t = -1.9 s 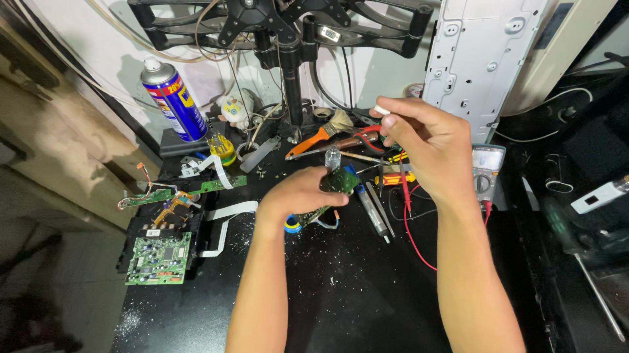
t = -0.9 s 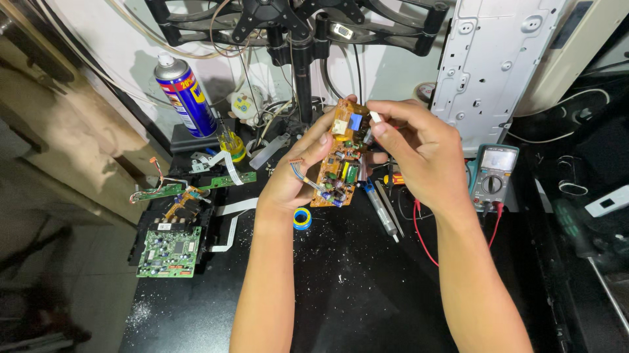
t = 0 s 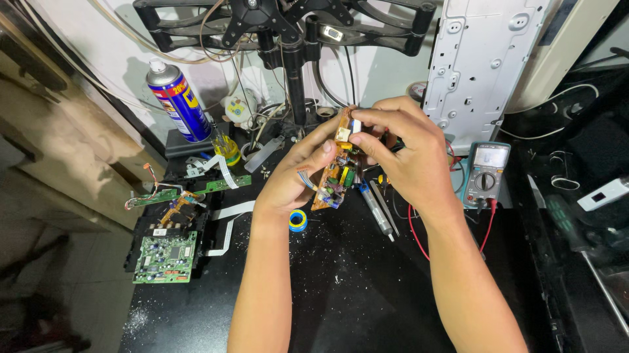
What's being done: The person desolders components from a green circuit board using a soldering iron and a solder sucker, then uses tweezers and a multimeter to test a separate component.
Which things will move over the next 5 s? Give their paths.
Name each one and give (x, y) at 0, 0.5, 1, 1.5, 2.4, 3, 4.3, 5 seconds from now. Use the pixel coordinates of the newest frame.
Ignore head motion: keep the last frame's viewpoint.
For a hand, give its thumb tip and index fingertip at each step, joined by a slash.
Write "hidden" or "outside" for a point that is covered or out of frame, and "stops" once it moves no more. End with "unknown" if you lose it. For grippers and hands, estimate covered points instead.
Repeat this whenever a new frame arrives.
left hand: (334, 143)/(351, 113) (330, 139)/(350, 114) (326, 142)/(347, 115) (324, 142)/(344, 117) (319, 142)/(344, 118) (318, 146)/(343, 120) (324, 138)/(344, 120) (328, 141)/(343, 116)

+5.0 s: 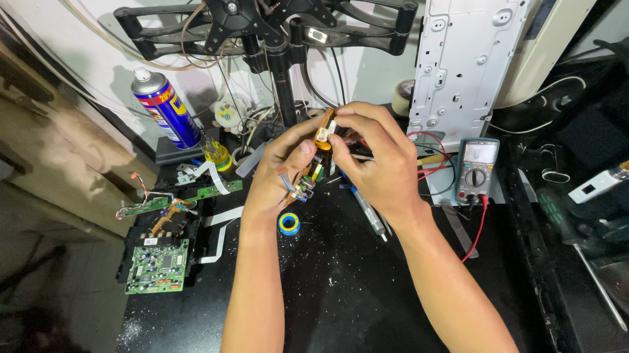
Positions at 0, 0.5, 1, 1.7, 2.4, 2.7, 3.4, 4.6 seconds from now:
green and brown circuit board: (312, 162) (314, 163) (315, 164) (313, 177) (309, 175) (307, 178) stops
small white electronic component: (332, 126) (334, 125) (336, 128) (337, 142) (330, 134) (330, 137) hidden hidden
left hand: (309, 144)/(325, 119) (320, 148)/(322, 116) (314, 140)/(328, 120) (307, 139)/(332, 129) (300, 129)/(329, 130) (299, 128)/(329, 130) (307, 139)/(333, 138) (308, 145)/(323, 142)
right hand: (332, 137)/(340, 117) (336, 135)/(342, 115) (343, 133)/(345, 125) (342, 140)/(338, 133) (333, 145)/(337, 131) (343, 138)/(341, 133) (340, 145)/(334, 138) (337, 156)/(331, 138)

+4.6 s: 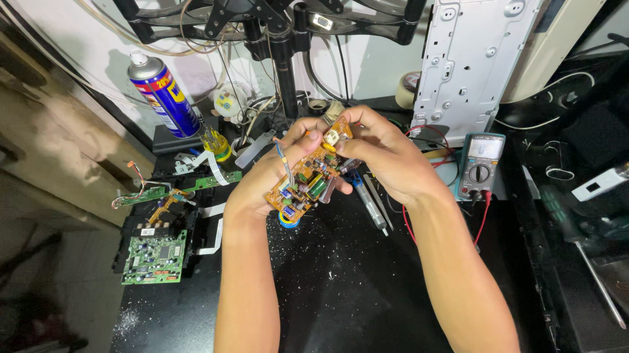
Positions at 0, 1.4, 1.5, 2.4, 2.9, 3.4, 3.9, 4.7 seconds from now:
green and brown circuit board: (313, 172) (318, 163) (318, 162) (321, 134) (325, 120) (326, 119) (323, 122) (319, 137)
left hand: (314, 136)/(328, 133) (326, 142)/(334, 126) (322, 142)/(331, 126) (331, 144)/(323, 115) (348, 148)/(329, 117) (351, 149)/(330, 124) (346, 147)/(332, 124) (337, 133)/(319, 90)
right hand: (342, 147)/(336, 129) (352, 131)/(343, 116) (349, 132)/(344, 118) (354, 130)/(361, 94) (363, 114)/(354, 108) (363, 119)/(361, 100) (361, 118)/(360, 107) (357, 124)/(354, 115)

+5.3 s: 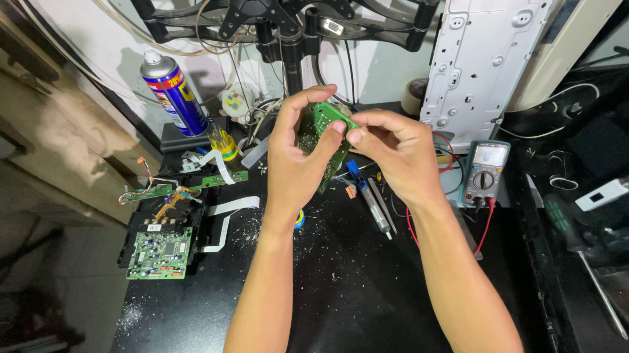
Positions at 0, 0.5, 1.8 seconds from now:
green and brown circuit board: (324, 145) (326, 149) (369, 189)
left hand: (338, 126)/(328, 95) (335, 131)/(330, 99) (362, 219)/(370, 173)
right hand: (353, 135)/(353, 121) (351, 132)/(347, 125) (394, 183)/(391, 180)

